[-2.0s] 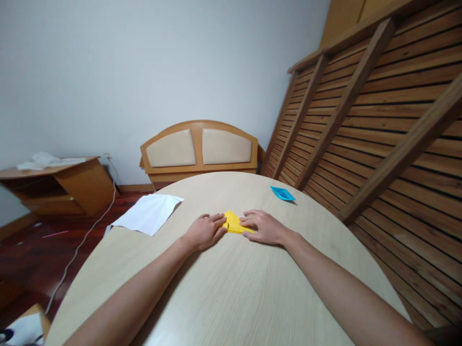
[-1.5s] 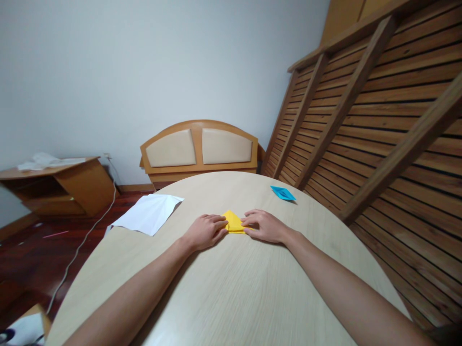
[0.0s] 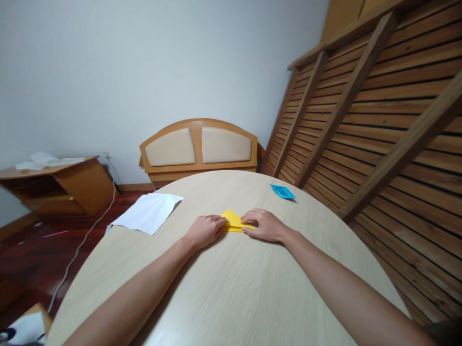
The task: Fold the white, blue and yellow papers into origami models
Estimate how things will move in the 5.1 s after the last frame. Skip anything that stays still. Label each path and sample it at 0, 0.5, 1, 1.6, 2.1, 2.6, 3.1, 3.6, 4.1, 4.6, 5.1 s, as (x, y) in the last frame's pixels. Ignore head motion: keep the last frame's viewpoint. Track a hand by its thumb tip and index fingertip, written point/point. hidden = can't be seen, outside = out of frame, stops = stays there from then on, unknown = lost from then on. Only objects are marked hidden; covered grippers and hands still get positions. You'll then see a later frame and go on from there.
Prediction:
yellow origami paper: (232, 223) (232, 223) (232, 223) (233, 222) (235, 226) (236, 227) (236, 228) (237, 231) (235, 230) (235, 226) (233, 226)
left hand: (224, 226)/(228, 226) (226, 225)/(231, 223) (225, 225)/(232, 222) (219, 218)/(227, 211) (219, 224)/(230, 214) (219, 226)/(230, 219) (228, 225)/(234, 222) (230, 228)/(234, 230) (227, 231)/(233, 221) (228, 230)/(231, 222) (229, 235)/(234, 222)
right hand: (244, 229)/(240, 225) (237, 227)/(236, 225) (241, 224)/(237, 225) (247, 219)/(236, 207) (246, 213)/(241, 200) (250, 223)/(236, 216) (237, 242)/(232, 225) (237, 236)/(230, 220) (238, 232)/(232, 217) (242, 225)/(242, 211) (236, 232)/(231, 217)

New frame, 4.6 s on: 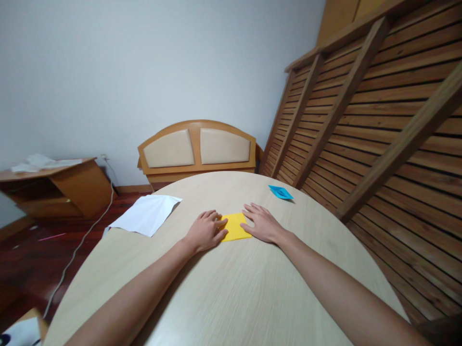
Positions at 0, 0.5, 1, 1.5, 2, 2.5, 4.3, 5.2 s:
left hand: (227, 231)/(229, 223) (228, 236)/(232, 223) (226, 244)/(234, 227) (227, 234)/(232, 230) (225, 229)/(229, 224) (224, 225)/(225, 225) (230, 238)/(231, 228) (236, 249)/(243, 230)
right hand: (241, 226)/(240, 212) (235, 233)/(230, 218) (236, 239)/(230, 227) (237, 231)/(234, 232) (237, 229)/(236, 230) (240, 224)/(242, 225) unknown

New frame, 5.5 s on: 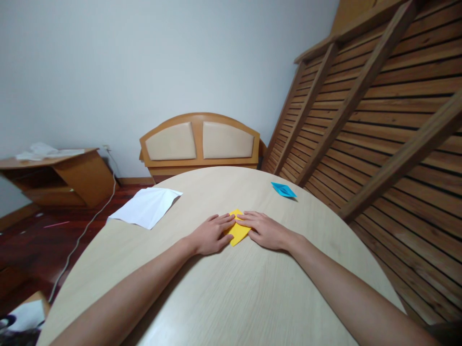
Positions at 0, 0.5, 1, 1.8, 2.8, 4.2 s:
left hand: (233, 237)/(240, 221) (230, 240)/(238, 219) (231, 246)/(239, 221) (232, 242)/(242, 223) (230, 236)/(242, 226) (230, 224)/(232, 212)
right hand: (249, 231)/(233, 222) (246, 231)/(232, 231) (249, 228)/(240, 227) (241, 221)/(239, 211) (245, 217)/(245, 204) (236, 226)/(238, 222)

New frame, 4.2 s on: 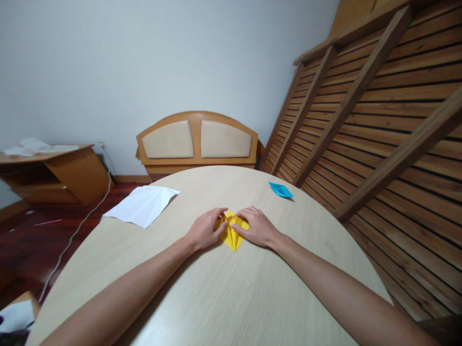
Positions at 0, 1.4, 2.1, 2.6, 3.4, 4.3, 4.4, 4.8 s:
yellow origami paper: (233, 231) (233, 232) (232, 229) (232, 231) (233, 234) (233, 237) (234, 239) (236, 246)
left hand: (227, 223)/(229, 211) (219, 223)/(221, 221) (218, 218)/(217, 217) (225, 218)/(222, 219) (222, 218)/(222, 219) (224, 218)/(224, 212) (225, 218)/(224, 211) (225, 215)/(227, 210)
right hand: (232, 225)/(235, 221) (247, 225)/(244, 222) (238, 216)/(239, 217) (237, 215)/(239, 217) (239, 219)/(240, 216) (235, 218)/(234, 211) (235, 219)/(234, 210) (233, 223)/(232, 217)

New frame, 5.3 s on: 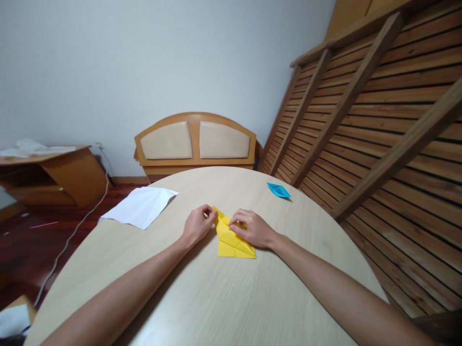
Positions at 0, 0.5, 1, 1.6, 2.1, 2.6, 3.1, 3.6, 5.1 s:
yellow origami paper: (230, 238) (227, 232) (228, 228) (227, 226) (228, 224) (230, 217) (230, 213) (233, 213) (227, 217)
left hand: (216, 211)/(215, 216) (211, 210)/(212, 203) (227, 227)/(232, 218) (224, 226)/(226, 214) (225, 229)/(232, 219) (225, 228)/(226, 221) (221, 214)/(216, 220) (214, 207)/(212, 213) (225, 234)/(228, 225)
right hand: (231, 228)/(230, 228) (231, 236)/(226, 234) (232, 240)/(224, 231) (234, 238)/(226, 233) (235, 236)/(229, 233) (238, 219)/(236, 221) (241, 211)/(239, 210) (244, 206)/(242, 201) (238, 222)/(236, 224)

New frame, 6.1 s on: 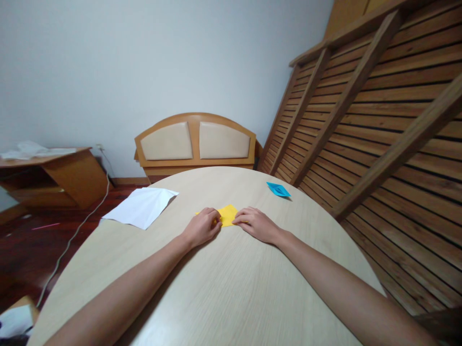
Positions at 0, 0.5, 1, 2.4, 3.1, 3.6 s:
yellow origami paper: (226, 216) (226, 216) (229, 219) (231, 222) stops
left hand: (220, 223)/(221, 222) (220, 229)/(228, 230) (226, 227)/(227, 224) (226, 245)/(236, 221) (227, 246)/(237, 224) (226, 243)/(237, 225)
right hand: (237, 223)/(232, 225) (238, 229)/(232, 227) (237, 237)/(232, 240) (239, 225)/(233, 223) (236, 226)/(230, 212) (231, 248)/(224, 213)

